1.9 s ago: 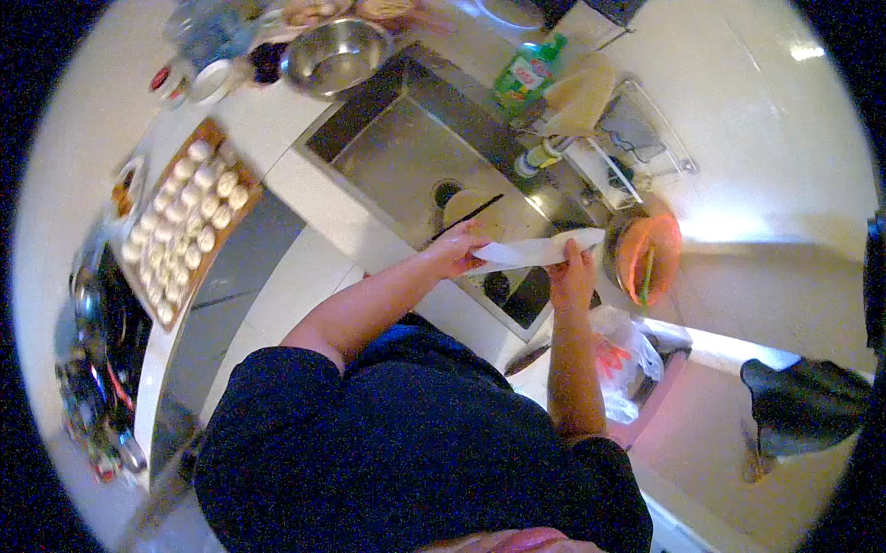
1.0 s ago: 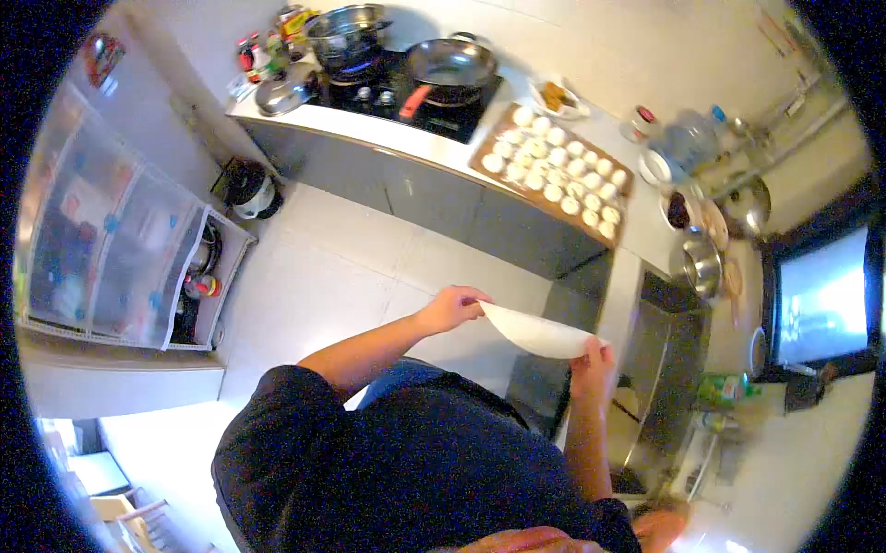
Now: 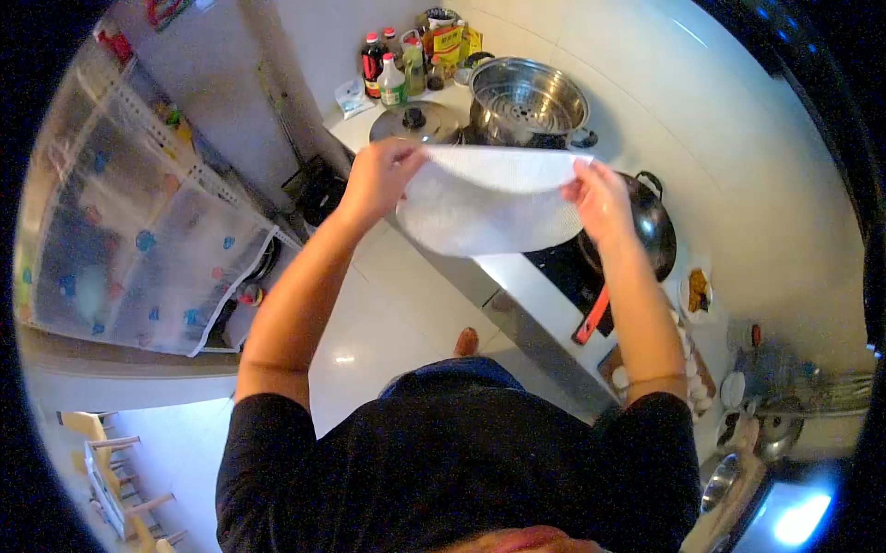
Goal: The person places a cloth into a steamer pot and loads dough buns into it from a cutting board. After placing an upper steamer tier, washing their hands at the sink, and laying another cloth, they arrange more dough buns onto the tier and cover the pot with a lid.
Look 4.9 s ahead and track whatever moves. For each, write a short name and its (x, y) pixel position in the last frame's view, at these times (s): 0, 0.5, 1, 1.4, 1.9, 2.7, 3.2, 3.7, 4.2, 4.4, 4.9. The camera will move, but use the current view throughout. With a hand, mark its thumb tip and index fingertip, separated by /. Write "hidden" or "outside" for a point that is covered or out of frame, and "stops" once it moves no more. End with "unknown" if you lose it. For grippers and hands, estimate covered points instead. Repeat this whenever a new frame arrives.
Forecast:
white round steamer cloth: (487, 203) (550, 62) (523, 108) (520, 103) (527, 116) (522, 104) stops
white pleated dough bun: (629, 378) (629, 378) (629, 378) (629, 378) (629, 378) (629, 378) (629, 378) (623, 373) (642, 356) (660, 226) (528, 99)
left hand: (424, 155)/(423, 154) (505, 40)/(500, 42) (494, 106)/(493, 104) (513, 96)/(514, 95) (502, 120)/(505, 116) (579, 279)/(582, 281) (532, 318)/(538, 314) (518, 355)/(519, 347) (470, 327)/(470, 319) (441, 278)/(444, 273) (361, 196)/(363, 196)
right hand: (581, 162)/(572, 161) (594, 74)/(600, 75) (568, 129)/(570, 128) (566, 96)/(570, 95) (603, 153)/(610, 154) (643, 444)/(647, 430) (630, 421)/(646, 415) (618, 381)/(631, 368) (649, 348)/(653, 343) (654, 224)/(660, 212) (520, 100)/(523, 95)

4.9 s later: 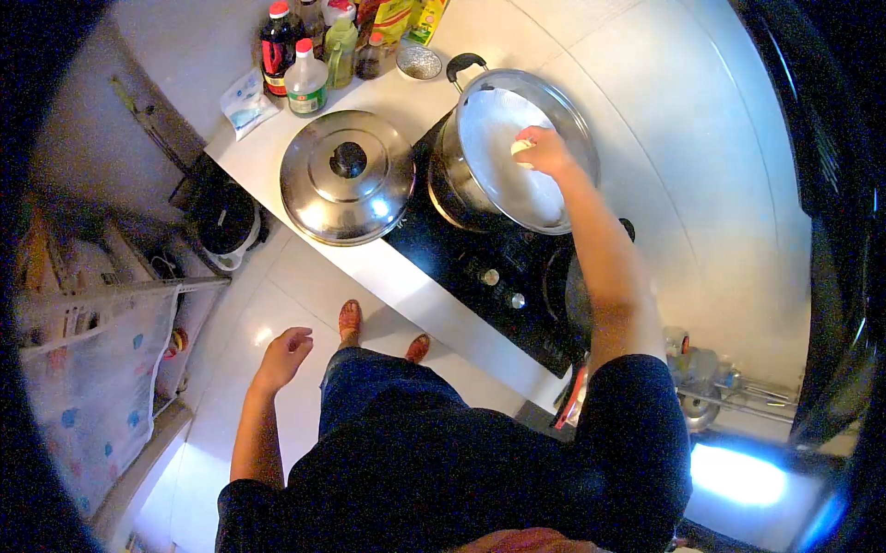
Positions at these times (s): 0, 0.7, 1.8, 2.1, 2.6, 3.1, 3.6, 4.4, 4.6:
white pleated dough bun: hidden hidden (600, 381) (622, 383) (594, 162) (502, 174) stops
left hand: (312, 345)/(311, 334) (390, 348)/(391, 335) (492, 439)/(484, 427) (479, 430)/(470, 418) (386, 352)/(384, 340) (335, 315)/(334, 307) (357, 311)/(356, 303) (479, 425)/(474, 415) (467, 433)/(460, 421)
right hand: (516, 158)/(518, 143) (668, 302)/(686, 281) (596, 391)/(604, 380) (628, 381)/(630, 373) (597, 171)/(599, 149) (502, 182)/(495, 159) (598, 217)/(612, 194) (587, 428)/(598, 418) (579, 425)/(591, 413)

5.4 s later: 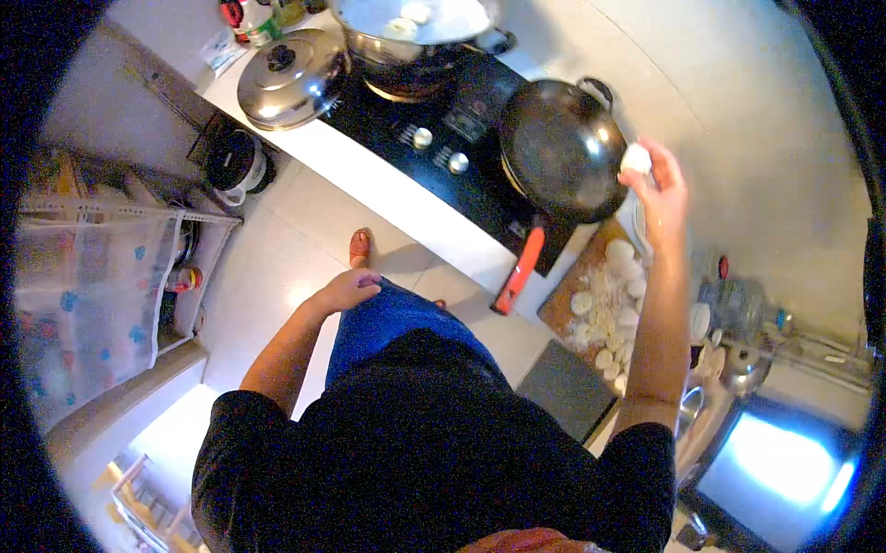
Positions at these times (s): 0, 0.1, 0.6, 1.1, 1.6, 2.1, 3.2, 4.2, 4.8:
white pleated dough bun: (635, 160) (584, 68) outside outside stops
white pleated dough bun: (581, 303) (581, 303) (581, 303) (581, 303) (581, 303) (580, 299) outside hidden outside
left hand: (377, 291)/(377, 282) (360, 273)/(362, 267) (269, 220)/(272, 219) (283, 205)/(286, 202) (368, 260)/(368, 254) (351, 303)/(348, 295) (264, 213)/(267, 212) (268, 200)/(272, 199) (268, 196)/(271, 195)
right hand: (626, 172)/(639, 142) (574, 77)/(581, 49) outside outside (625, 322)/(636, 314) (576, 301)/(584, 286) outside (403, 0)/outside (383, 23)/(376, 7)

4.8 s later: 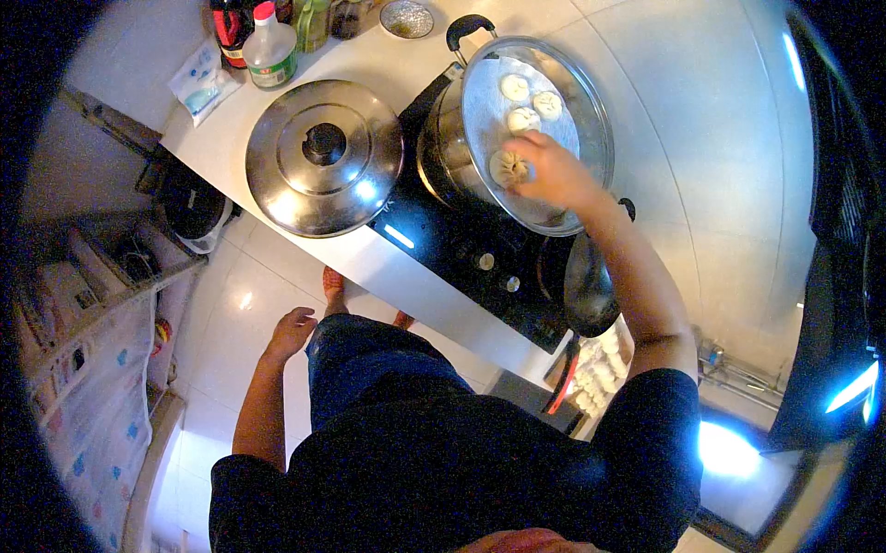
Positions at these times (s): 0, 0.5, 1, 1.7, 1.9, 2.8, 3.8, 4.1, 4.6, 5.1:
white pleated dough bun: hidden hidden hidden (589, 377) (588, 372) (633, 206) (481, 85) stops
white pleated dough bun: hidden hidden hidden hidden hidden hidden hidden hidden (587, 371) (651, 345)
left hand: (314, 322)/(311, 313) (312, 322)/(309, 314) (348, 320)/(343, 307) (429, 395)/(419, 383) (424, 402)/(413, 391) (357, 361)/(346, 353) (324, 345)/(317, 335) (380, 358)/(374, 345) (382, 414)/(370, 404) (375, 401)/(363, 392)
right hand: (517, 180)/(510, 147) (515, 167)/(523, 143) (681, 328)/(684, 311) (588, 386)/(596, 380) (583, 379)/(591, 370) (625, 223)/(633, 196) (668, 265)/(680, 248) (621, 382)/(630, 377) (582, 378)/(591, 369) (652, 357)/(658, 341)

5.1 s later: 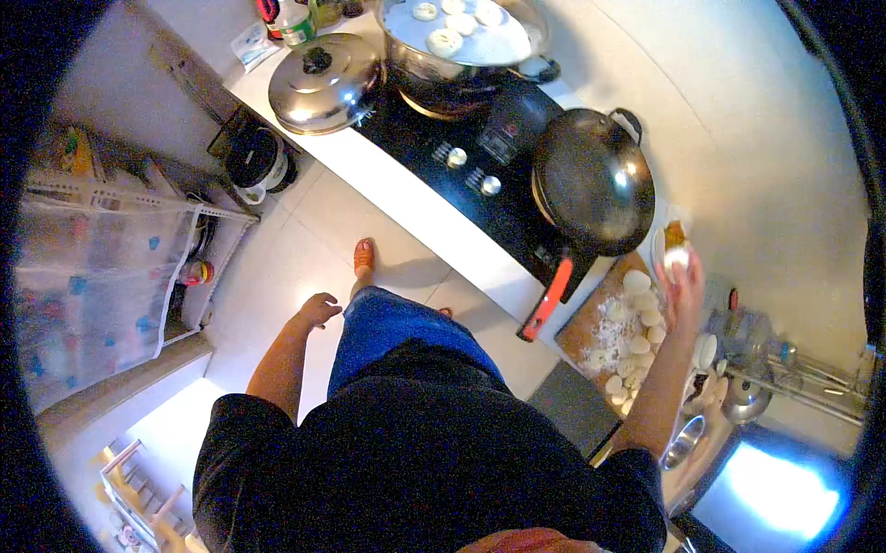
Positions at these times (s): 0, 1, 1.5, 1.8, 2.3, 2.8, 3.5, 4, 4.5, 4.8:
white pleated dough bun: (676, 259) (402, 20) stops
white pleated dough bun: (598, 362) (598, 362) (598, 362) (597, 357) (603, 85) (506, 32) stops
white pleated dough bun: (638, 371) (638, 371) (638, 371) (638, 371) (638, 371) (638, 371) (638, 371) (636, 361) (654, 150) (479, 3)
left hand: (340, 309)/(335, 304) (284, 253)/(283, 250) (359, 316)/(356, 306) (348, 343)/(343, 334) (324, 318)/(322, 313) (270, 277)/(268, 274) (357, 312)/(353, 303) (347, 343)/(339, 334) (325, 304)/(321, 300) (280, 268)/(279, 263)
right hand: (675, 265)/(684, 249) (537, 0)/outside (620, 379)/(631, 371) (599, 363)/(612, 352) (583, 94)/(596, 66) (498, 30)/(505, 17) (636, 381)/(647, 378) (632, 364)/(645, 352) (660, 163)/(669, 144) (480, 8)/(489, 3)

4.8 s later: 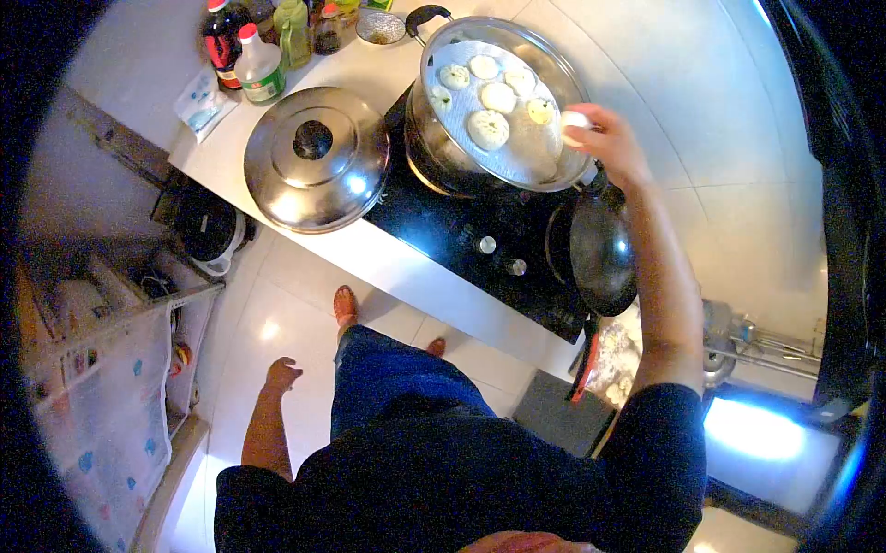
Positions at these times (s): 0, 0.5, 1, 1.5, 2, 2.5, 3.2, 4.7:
white pleated dough bun: (574, 126) (554, 133) stops
white pleated dough bun: (617, 389) (617, 389) (617, 389) (624, 384) (702, 299) (538, 134) hidden (546, 140)
white pleated dough bun: hidden hidden (623, 390) (623, 390) (623, 390) (623, 390) (623, 390) (582, 120)
left hand: (302, 374)/(296, 366) (302, 367)/(295, 359) (406, 395)/(397, 383) (419, 427)/(409, 417) (378, 408)/(369, 401) (298, 369)/(292, 361) (354, 364)/(346, 353) (302, 384)/(295, 377)
right hand: (575, 134)/(573, 117) (616, 153)/(625, 136) (646, 401)/(653, 396) (627, 387)/(632, 378) (699, 318)/(710, 296) (543, 142)/(534, 126) (668, 407)/(676, 404) (578, 135)/(575, 113)

